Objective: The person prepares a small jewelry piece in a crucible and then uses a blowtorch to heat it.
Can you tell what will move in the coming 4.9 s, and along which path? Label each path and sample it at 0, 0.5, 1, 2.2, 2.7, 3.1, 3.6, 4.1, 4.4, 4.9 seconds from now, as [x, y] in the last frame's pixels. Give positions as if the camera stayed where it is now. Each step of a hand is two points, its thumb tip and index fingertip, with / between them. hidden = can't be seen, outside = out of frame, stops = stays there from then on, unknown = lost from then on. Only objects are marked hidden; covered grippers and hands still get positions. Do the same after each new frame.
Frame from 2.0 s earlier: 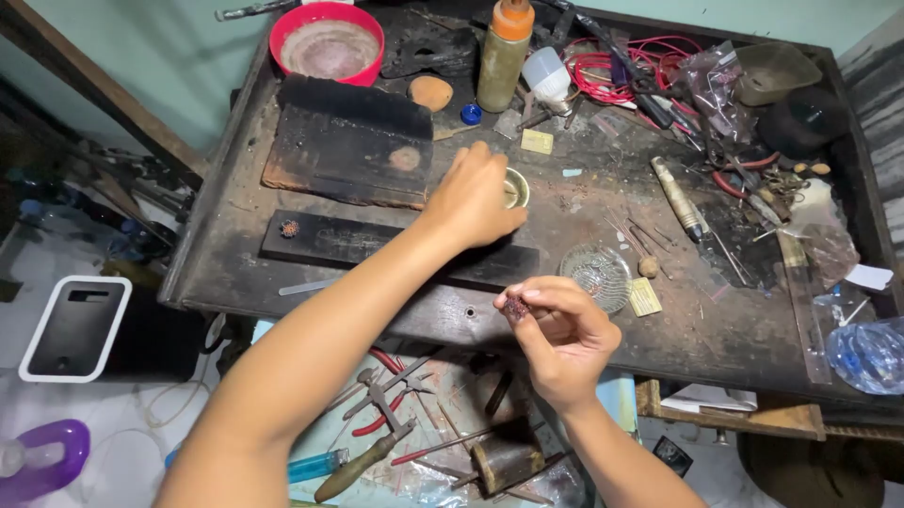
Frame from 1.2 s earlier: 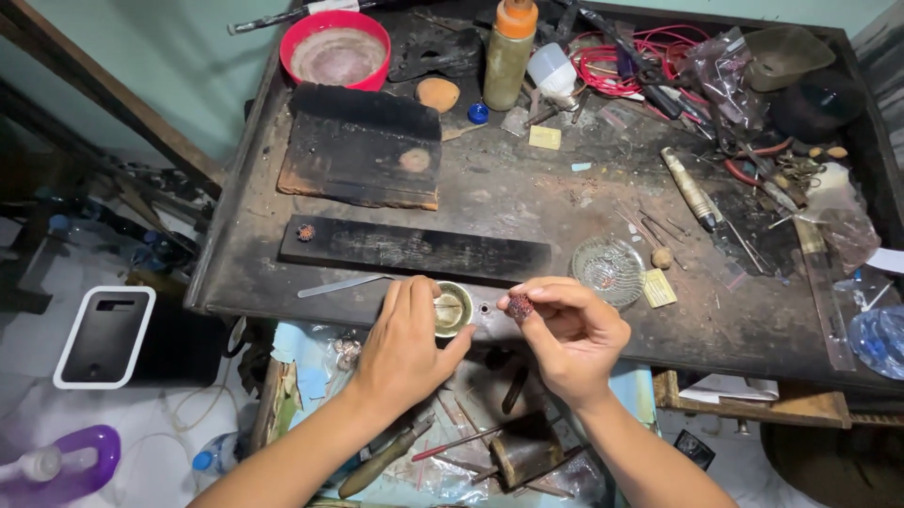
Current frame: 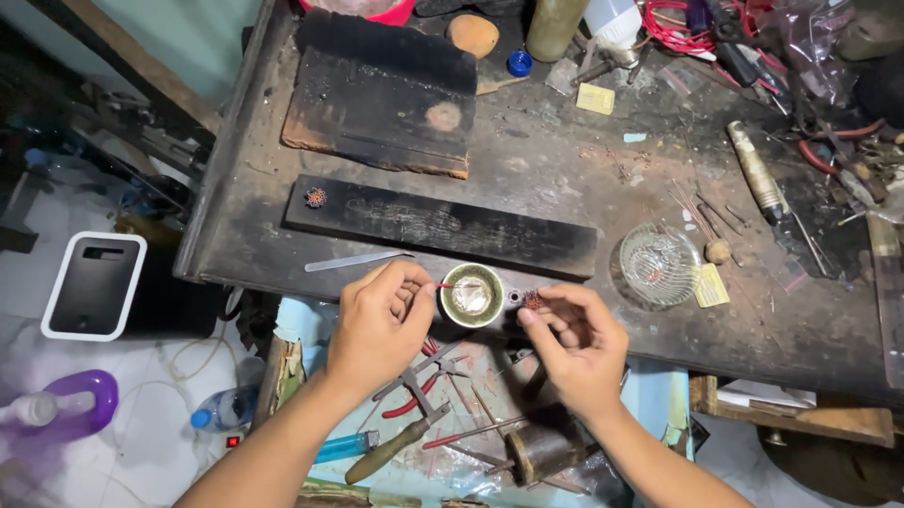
small copper flower-shaped jewelry piece: [533, 299] [524, 297] [520, 297] [514, 297] [515, 300] stops
thin red applicator stick: [448, 285] [448, 286] [452, 289] [454, 293] [461, 300] [468, 309] stops
left hand: [424, 288]/[428, 289] [426, 287]/[431, 290] [425, 290]/[431, 293] [428, 293]/[433, 298] [437, 300]/[441, 307] [450, 311]/[454, 316] [451, 309]/[456, 312] [453, 309]/[457, 312] [453, 309]/[458, 309] [450, 318]/[455, 311]
right hand: [526, 314]/[545, 292] [520, 307]/[534, 283] [519, 308]/[530, 284] [519, 308]/[527, 289] [519, 310]/[526, 295] [512, 312]/[517, 301] stops

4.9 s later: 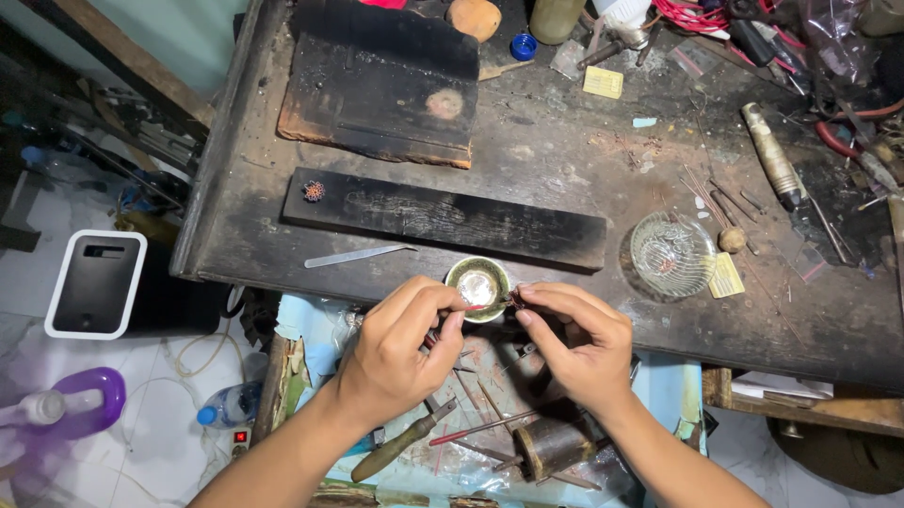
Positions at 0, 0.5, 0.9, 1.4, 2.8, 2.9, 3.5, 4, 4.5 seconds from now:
thin red applicator stick: [479, 308] [480, 308] [480, 309] [481, 308] [460, 295] [467, 299] [473, 303] [467, 300] [456, 287]
left hand: [456, 314]/[462, 307] [455, 316]/[461, 309] [457, 316]/[463, 309] [457, 317]/[465, 311] [441, 294]/[443, 301] [448, 298]/[452, 305] [458, 303]/[460, 306] [447, 301]/[452, 307] [433, 288]/[432, 294]

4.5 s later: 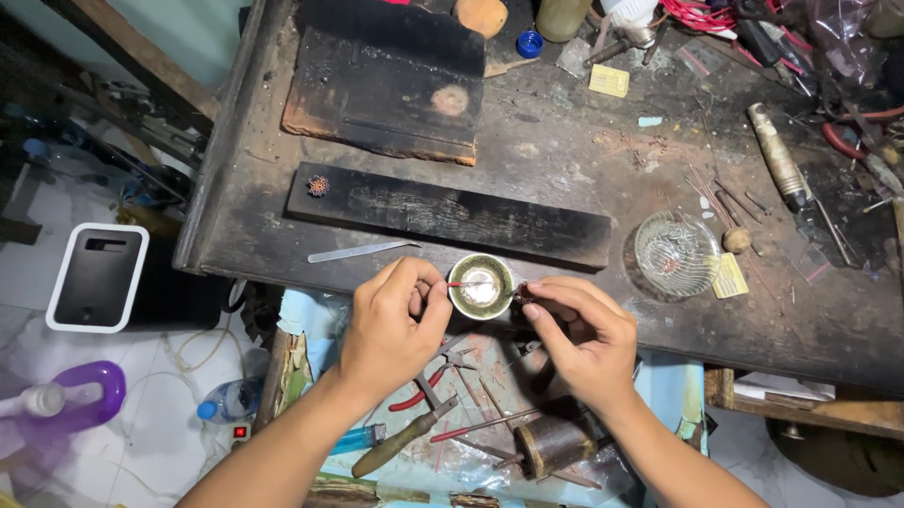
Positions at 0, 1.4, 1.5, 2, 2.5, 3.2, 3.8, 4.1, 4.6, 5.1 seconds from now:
thin red applicator stick: [459, 284] [459, 285] [461, 286] [463, 287] [463, 286] [474, 297] [482, 303] [482, 303] [481, 303] [456, 276]
left hand: [437, 284]/[436, 291] [441, 287]/[442, 294] [442, 287]/[443, 294] [442, 286]/[443, 293] [441, 285]/[442, 291] [457, 298]/[459, 303] [464, 301]/[466, 304] [463, 301]/[467, 304] [461, 303]/[469, 303] [434, 279]/[435, 286]

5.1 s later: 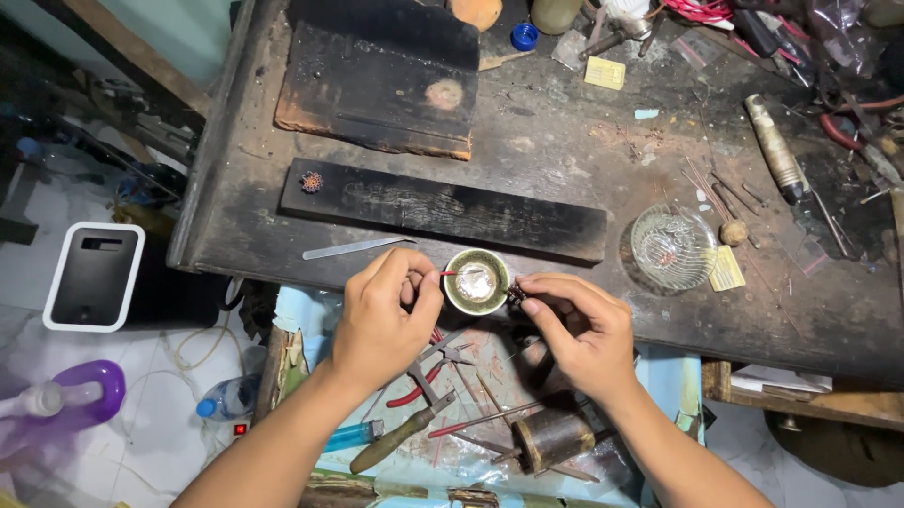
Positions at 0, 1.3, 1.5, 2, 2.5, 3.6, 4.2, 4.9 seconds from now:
thin red applicator stick: [451, 272] [459, 282] [466, 292] [475, 300] [476, 301] [478, 301] [476, 300] [458, 280]
left hand: [429, 275]/[430, 282] [437, 281]/[438, 288] [446, 292]/[449, 299] [461, 300]/[460, 305] [463, 301]/[462, 306] [463, 299]/[463, 302] [462, 299]/[463, 302] [435, 282]/[434, 289]

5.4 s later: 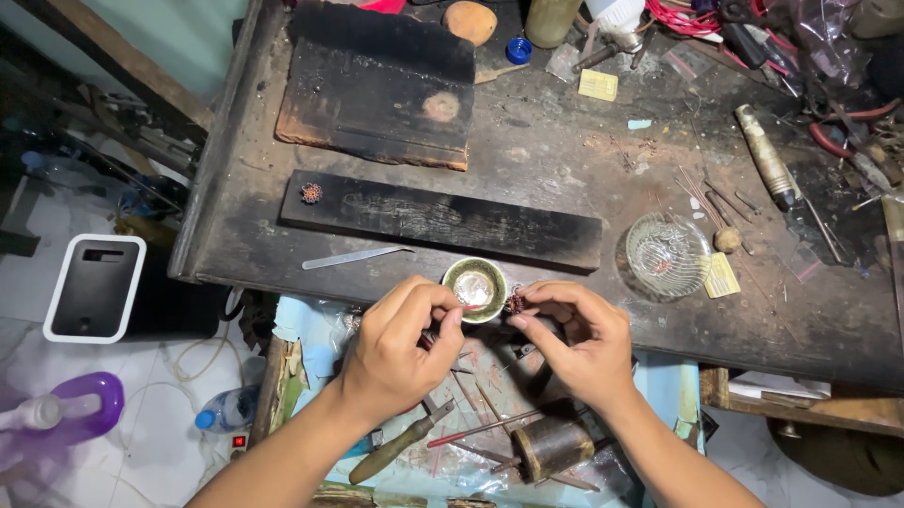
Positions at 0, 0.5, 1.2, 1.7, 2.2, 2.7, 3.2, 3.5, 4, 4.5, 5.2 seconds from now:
small copper flower-shaped jewelry piece: [516, 303] [514, 304] [519, 304] [527, 310] [540, 302] [536, 302] [543, 310] [552, 311] [548, 302] [540, 301] [513, 308]
thin red applicator stick: [473, 308] [475, 307] [454, 290] [464, 313] [460, 304] [465, 305] [463, 307] [465, 305] [466, 304] [466, 312] hidden
left hand: [458, 308]/[460, 310] [462, 306]/[462, 308] [431, 292]/[431, 294] [462, 319]/[463, 307] [453, 312]/[456, 304] [454, 313]/[457, 305] [453, 314]/[454, 301] [457, 315]/[456, 300] [457, 316]/[459, 302] [461, 321]/[460, 309] [475, 338]/[469, 323]
right hand: [516, 317]/[532, 299] [517, 317]/[532, 299] [519, 319]/[533, 296] [529, 321]/[541, 317] [545, 311]/[590, 296] [538, 308]/[592, 294] [544, 307]/[562, 298] [553, 308]/[567, 302] [545, 299]/[564, 295] [540, 300]/[555, 295] [513, 311]/[523, 304]

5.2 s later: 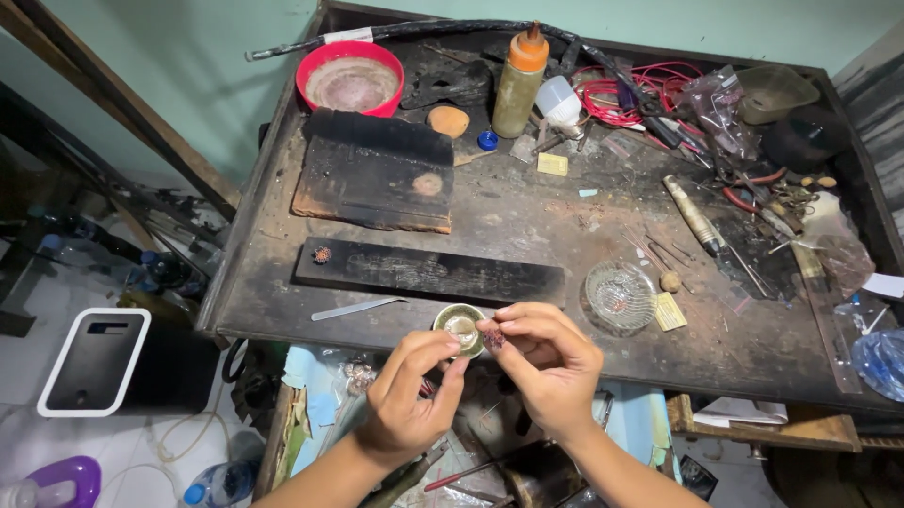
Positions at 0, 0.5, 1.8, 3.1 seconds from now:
small copper flower-shaped jewelry piece: [492, 337] [472, 324] [439, 269] [437, 268]
left hand: [462, 362]/[456, 349] [464, 346]/[459, 325] [439, 275]/[435, 265] [439, 278]/[431, 262]
right hand: [492, 341]/[500, 333] [476, 336]/[479, 315] [505, 313]/[502, 301] [473, 344]/[472, 348]

